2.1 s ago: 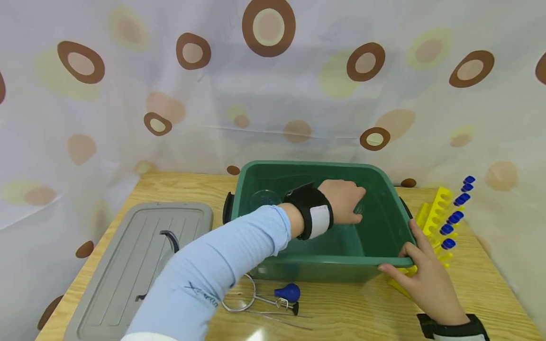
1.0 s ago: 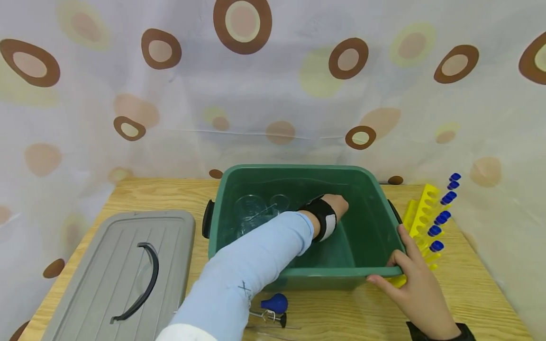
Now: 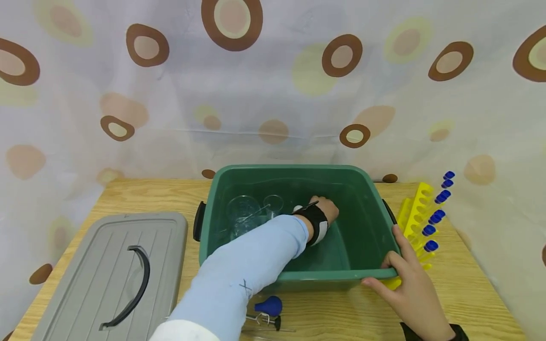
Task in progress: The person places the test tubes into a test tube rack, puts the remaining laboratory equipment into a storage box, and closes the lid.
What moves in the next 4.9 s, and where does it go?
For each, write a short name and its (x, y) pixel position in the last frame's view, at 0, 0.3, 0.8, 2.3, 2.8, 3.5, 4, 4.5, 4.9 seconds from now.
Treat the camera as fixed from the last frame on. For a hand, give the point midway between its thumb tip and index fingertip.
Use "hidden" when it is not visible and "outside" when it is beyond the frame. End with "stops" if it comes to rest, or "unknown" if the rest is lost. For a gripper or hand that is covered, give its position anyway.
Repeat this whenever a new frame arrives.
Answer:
glass pipette with blue bulb: (256, 307) (256, 307) (256, 307) (252, 313) (280, 270) (335, 221) (324, 231) (311, 231) (312, 234)
left hand: (328, 220) (331, 216) (335, 178) (229, 305) (246, 265) (308, 218) (307, 227) (300, 230) (301, 233)

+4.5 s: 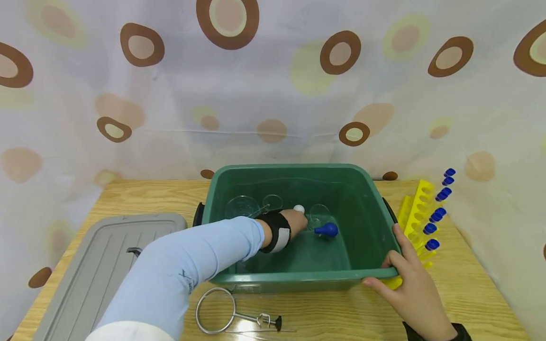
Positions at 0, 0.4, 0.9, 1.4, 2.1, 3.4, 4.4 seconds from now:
glass pipette with blue bulb: (311, 230) (312, 232) (310, 238) (305, 250) stops
metal ring clamp with black knob: (237, 315) (237, 315) (237, 315) (237, 315) (237, 315) (237, 324) (307, 255)

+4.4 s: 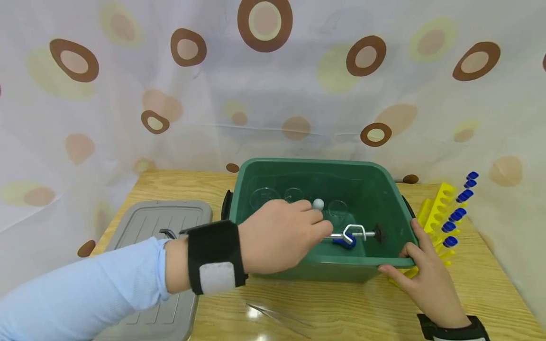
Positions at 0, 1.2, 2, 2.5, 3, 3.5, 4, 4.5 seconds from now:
metal ring clamp with black knob: (328, 236) (326, 216) (320, 232) (320, 229) (318, 231) (318, 232) (314, 231) (308, 229)
left hand: (323, 233) (328, 215) (313, 228) (309, 232) (306, 234) (306, 234) (335, 224) (309, 320)

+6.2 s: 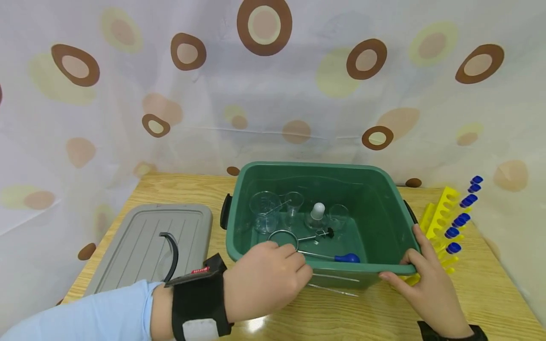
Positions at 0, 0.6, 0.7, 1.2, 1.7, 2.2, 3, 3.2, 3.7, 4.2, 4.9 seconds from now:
metal tweezers: (321, 281) (322, 230) (323, 228) (319, 232) (315, 238) (308, 240) (295, 245) (295, 245) (295, 245) (295, 245) hidden
clear plastic dropper: hidden hidden hidden hidden hidden hidden hidden hidden hidden (303, 308) (325, 250)
left hand: (305, 269) (307, 228) (309, 226) (309, 227) (307, 235) (306, 236) unknown

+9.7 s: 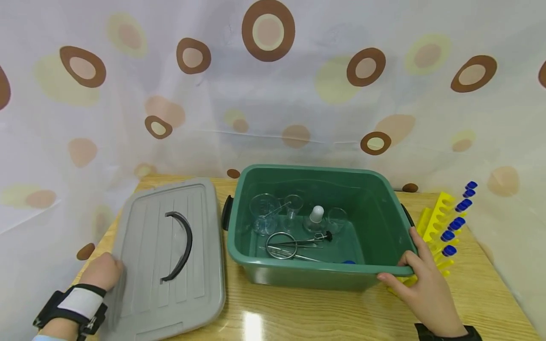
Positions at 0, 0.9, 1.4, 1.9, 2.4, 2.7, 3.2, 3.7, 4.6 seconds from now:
gray box lid with black handle: hidden (175, 200) (254, 205) (265, 217) (267, 218) (271, 214) (279, 211) (283, 205) (309, 203)
right hand: (390, 266) (391, 267) (390, 266) (389, 266) (391, 265) (390, 265) (390, 265) (389, 262) (397, 242)

